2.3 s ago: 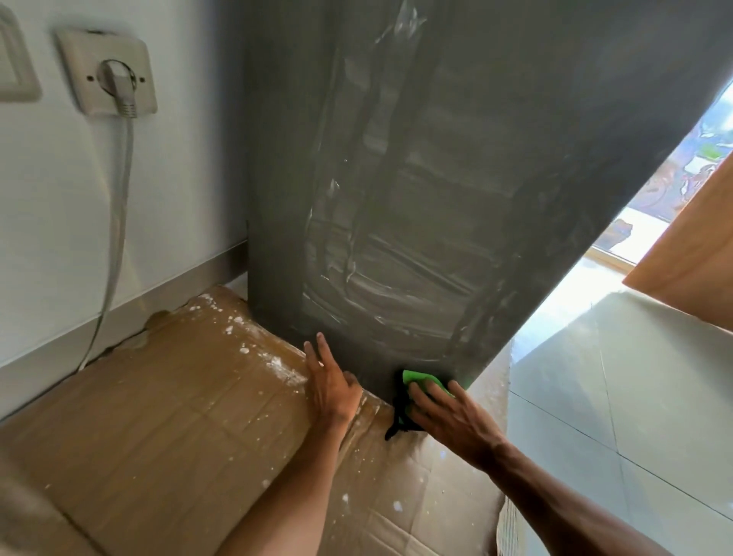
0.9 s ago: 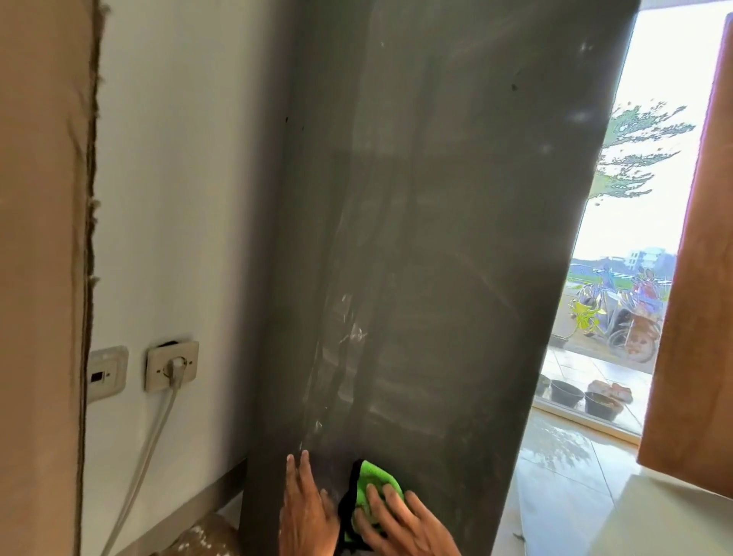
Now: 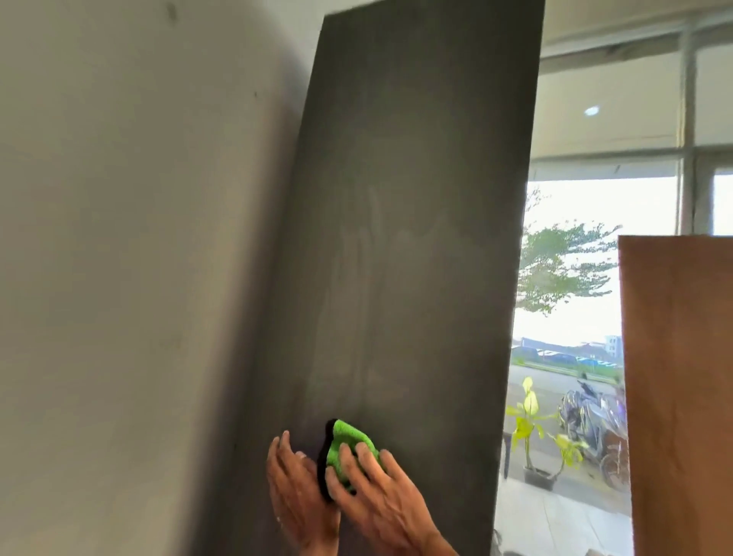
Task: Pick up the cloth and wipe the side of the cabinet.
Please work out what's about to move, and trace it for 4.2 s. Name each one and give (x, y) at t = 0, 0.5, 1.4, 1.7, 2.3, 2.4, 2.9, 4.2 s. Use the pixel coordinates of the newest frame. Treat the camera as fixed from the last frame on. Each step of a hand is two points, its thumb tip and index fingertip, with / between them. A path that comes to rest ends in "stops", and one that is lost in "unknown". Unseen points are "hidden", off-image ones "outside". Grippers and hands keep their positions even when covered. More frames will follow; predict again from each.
green cloth with black trim: (346, 454) (376, 108) (426, 16) (392, 14) (414, 4) outside outside (467, 118)
left hand: (306, 453)/(302, 440) (348, 95)/(354, 121) (334, 116)/(320, 118) (336, 117)/(321, 115) (370, 77)/(357, 73) (372, 70)/(359, 66) (379, 67)/(364, 63) (415, 154)/(399, 144)
right hand: (349, 483)/(335, 474) (387, 120)/(372, 108) (429, 24)/outside (359, 28)/outside (402, 21)/outside (422, 16)/outside (424, 15)/outside (466, 140)/(460, 105)

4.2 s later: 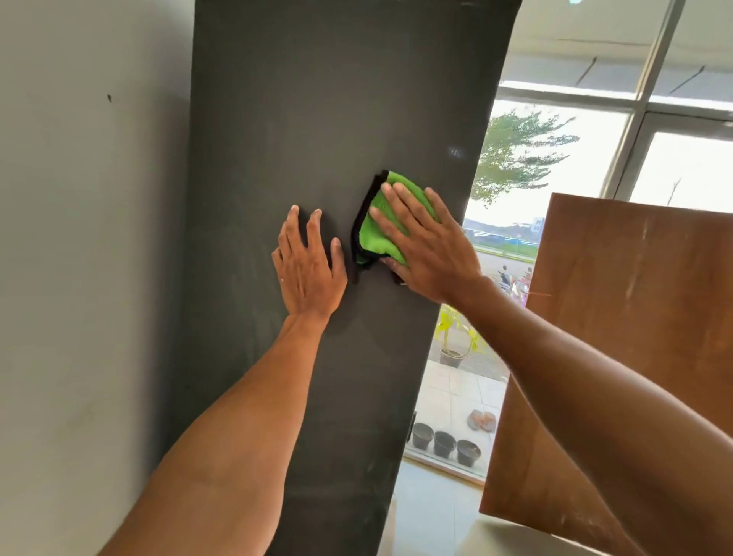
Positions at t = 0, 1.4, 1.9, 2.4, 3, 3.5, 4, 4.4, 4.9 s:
green cloth with black trim: (389, 218) (358, 419) (376, 374) (372, 378) (367, 387) (346, 448) (349, 460) (344, 501) outside
left hand: (330, 244)/(314, 220) (317, 345)/(310, 317) (314, 372)/(312, 343) (310, 375)/(311, 347) (312, 385)/(314, 356) (308, 415)/(312, 389) (303, 442)/(307, 415) (299, 476)/(302, 451) (295, 511)/(297, 488)
right hand: (386, 247)/(383, 198) (358, 442)/(343, 404) (368, 396)/(365, 354) (363, 401)/(363, 357) (360, 407)/(362, 366) (339, 469)/(338, 433) (344, 479)/(343, 442) (342, 520)/(333, 485) outside

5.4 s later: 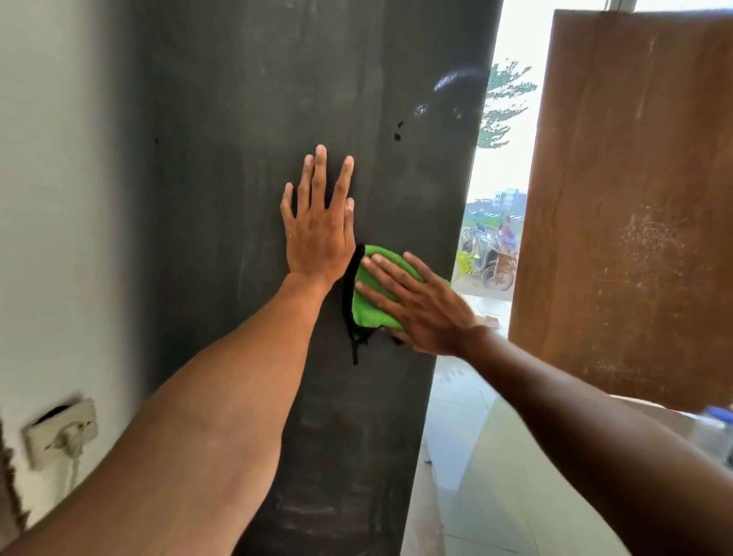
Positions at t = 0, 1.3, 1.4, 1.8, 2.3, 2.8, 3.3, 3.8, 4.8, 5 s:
green cloth with black trim: (379, 292) (371, 399) (373, 392) (361, 484) (357, 497) (353, 528) outside outside outside (379, 532)
left hand: (342, 200)/(339, 158) (333, 364)/(327, 332) (329, 376)/(325, 345) (324, 423)/(319, 393) (326, 472)/(322, 443) (319, 502)/(315, 472) (321, 520)/(313, 491) (322, 523)/(313, 492) (333, 519)/(327, 488) (341, 520)/(333, 489)
right hand: (381, 319)/(361, 276) (374, 416)/(357, 381) (369, 414)/(364, 376) (368, 490)/(348, 467) (362, 517)/(343, 491) (361, 544)/(341, 516) outside outside outside/(363, 553) (391, 541)/(377, 512)

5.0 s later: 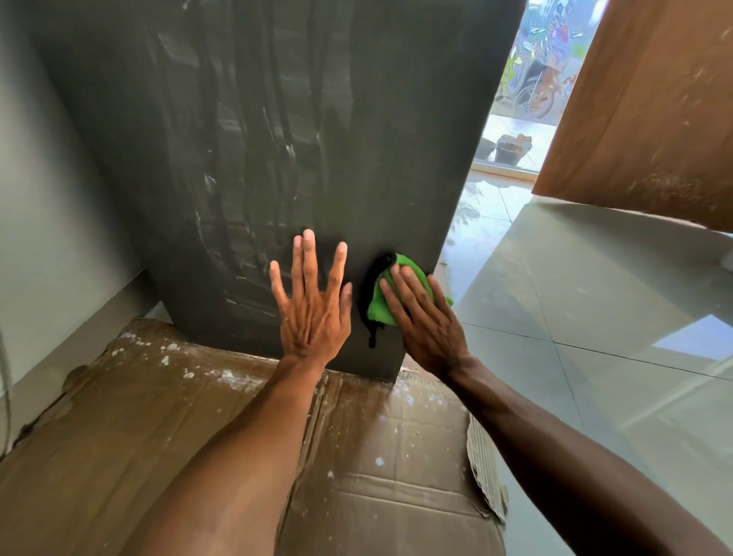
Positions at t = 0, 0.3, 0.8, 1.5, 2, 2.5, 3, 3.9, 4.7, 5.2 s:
green cloth with black trim: (394, 293) (393, 343) (376, 376) (332, 269) outside hidden hidden hidden hidden hidden
left hand: (346, 282)/(334, 242) (350, 290)/(338, 248) (328, 302)/(320, 262) (293, 161)/(266, 91) unknown
right hand: (408, 304)/(392, 273) (410, 352)/(378, 328) (392, 397)/(359, 367) (335, 283)/(302, 247) outside unknown

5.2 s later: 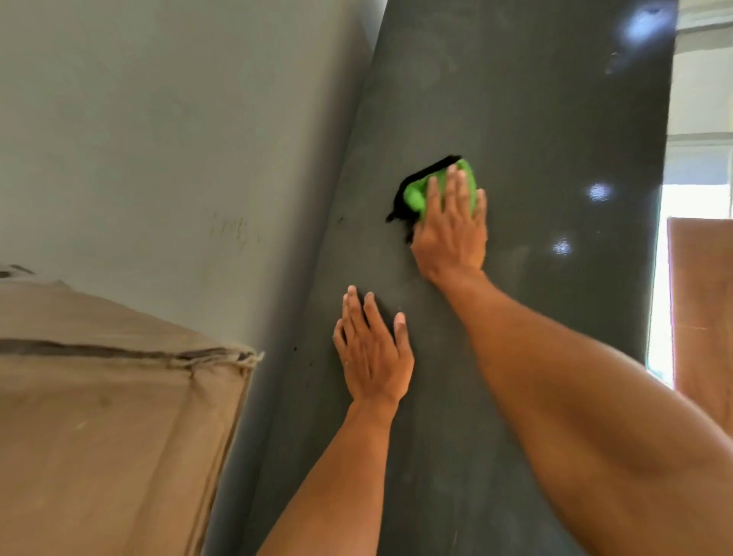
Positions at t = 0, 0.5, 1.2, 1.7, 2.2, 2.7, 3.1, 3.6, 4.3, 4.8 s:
green cloth with black trim: (434, 195) (402, 241) (473, 244) (474, 339) (480, 340) (386, 348) (337, 329) (343, 395) (373, 414) (416, 439)
left hand: (394, 315)/(367, 300) (396, 329)/(366, 310) (410, 363)/(387, 326) (420, 424)/(396, 377) (415, 416)/(393, 374) (392, 420)/(372, 392) (380, 412)/(364, 374) (369, 460)/(341, 426) (351, 555)/(330, 510) outside
right hand: (424, 222)/(437, 179) (414, 268)/(413, 222) (479, 275)/(461, 232) (495, 359)/(461, 314) (498, 376)/(464, 330) (395, 363)/(370, 325) (345, 348)/(321, 316) (353, 427)/(325, 393) (384, 444)/(361, 398) (417, 482)/(394, 431)

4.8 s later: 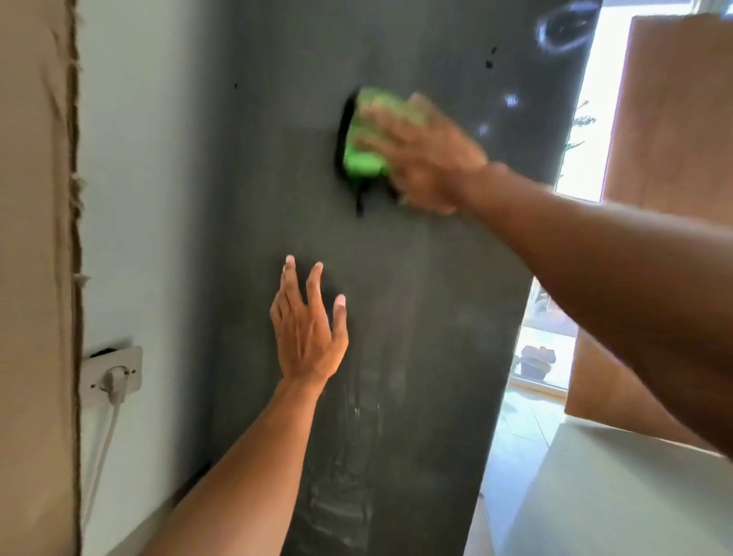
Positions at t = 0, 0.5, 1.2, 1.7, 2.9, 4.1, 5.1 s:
green cloth with black trim: (376, 138) (387, 252) (389, 292) (375, 358) (332, 521) outside (298, 548)
left hand: (337, 301)/(315, 272) (370, 325)/(348, 289) (372, 377)/(344, 342) (361, 408)/(337, 379) (327, 548)/(290, 504) outside (279, 555)/(244, 473)
right hand: (378, 175)/(354, 140) (415, 266)/(379, 229) (396, 329)/(375, 279) (385, 388)/(358, 343) (337, 549)/(313, 511) outside outside/(292, 552)

